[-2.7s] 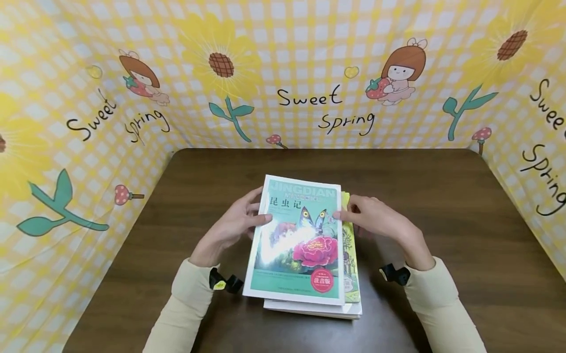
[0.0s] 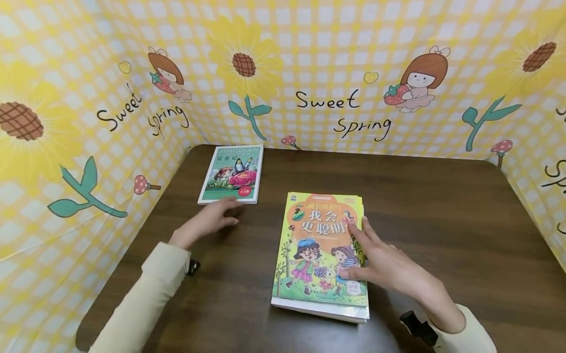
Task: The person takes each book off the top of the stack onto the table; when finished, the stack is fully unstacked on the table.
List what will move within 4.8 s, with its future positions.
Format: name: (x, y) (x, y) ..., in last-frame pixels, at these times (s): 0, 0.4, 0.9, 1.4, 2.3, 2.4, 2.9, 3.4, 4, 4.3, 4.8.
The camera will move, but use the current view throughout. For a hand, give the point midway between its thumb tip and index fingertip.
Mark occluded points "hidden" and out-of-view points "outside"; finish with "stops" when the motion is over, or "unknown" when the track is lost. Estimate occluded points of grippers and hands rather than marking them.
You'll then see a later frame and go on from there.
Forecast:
orange and green book with two cartoon girls: (322, 247) (322, 247) (322, 247) (322, 246) (324, 243) (323, 244) (268, 227) (256, 203) (272, 171) (283, 172) (282, 178)
left hand: (234, 211) (260, 246) (276, 249) (276, 248) (277, 240) (275, 239) (227, 230) (214, 207) (232, 173) (247, 171) (249, 179)

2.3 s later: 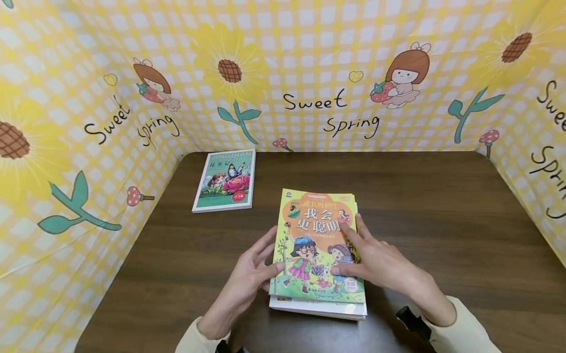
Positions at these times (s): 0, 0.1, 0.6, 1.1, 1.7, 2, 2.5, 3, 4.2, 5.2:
orange and green book with two cartoon girls: (317, 243) (317, 244) (262, 230) (249, 207) (264, 174) (275, 174) (275, 181) (279, 180) (276, 180) (276, 175)
left hand: (271, 242) (269, 242) (221, 235) (207, 214) (224, 178) (239, 176) (242, 183) (265, 194) (259, 205) (274, 218)

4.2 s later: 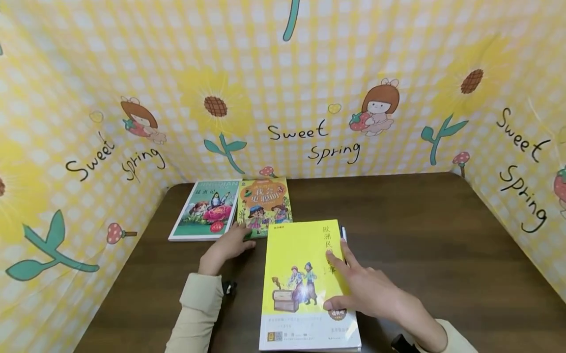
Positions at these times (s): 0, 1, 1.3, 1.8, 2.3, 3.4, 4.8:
yellow book with white bottom band: (307, 280) (307, 276) (307, 276) (301, 264) (300, 262) (277, 234) (285, 209)
left hand: (247, 231) (262, 245) (262, 251) (267, 235) (268, 233) (243, 214) (244, 199)

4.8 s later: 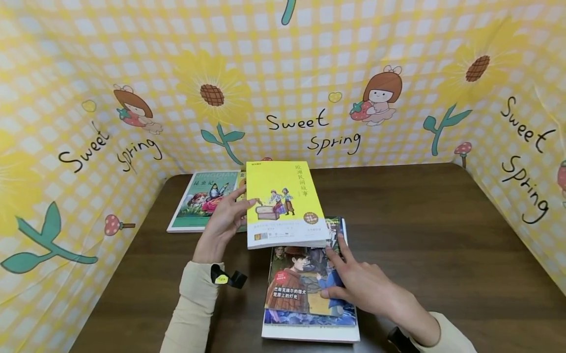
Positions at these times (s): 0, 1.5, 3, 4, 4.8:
yellow book with white bottom band: (285, 202) (293, 179) (319, 169) (312, 192) (321, 195)
left hand: (243, 191) (260, 182) (283, 167) (277, 189) (286, 202)

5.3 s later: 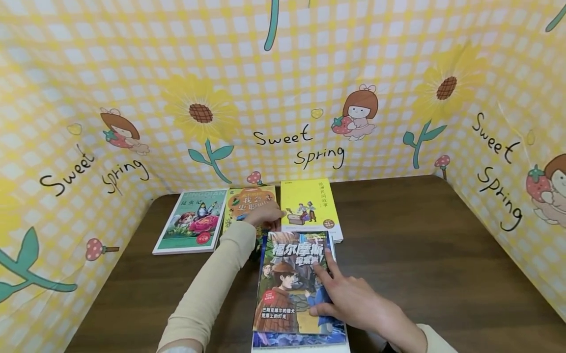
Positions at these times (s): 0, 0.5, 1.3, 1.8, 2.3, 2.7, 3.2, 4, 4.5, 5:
left hand: (276, 220) (274, 221) (257, 214) (267, 235) (261, 234) stops

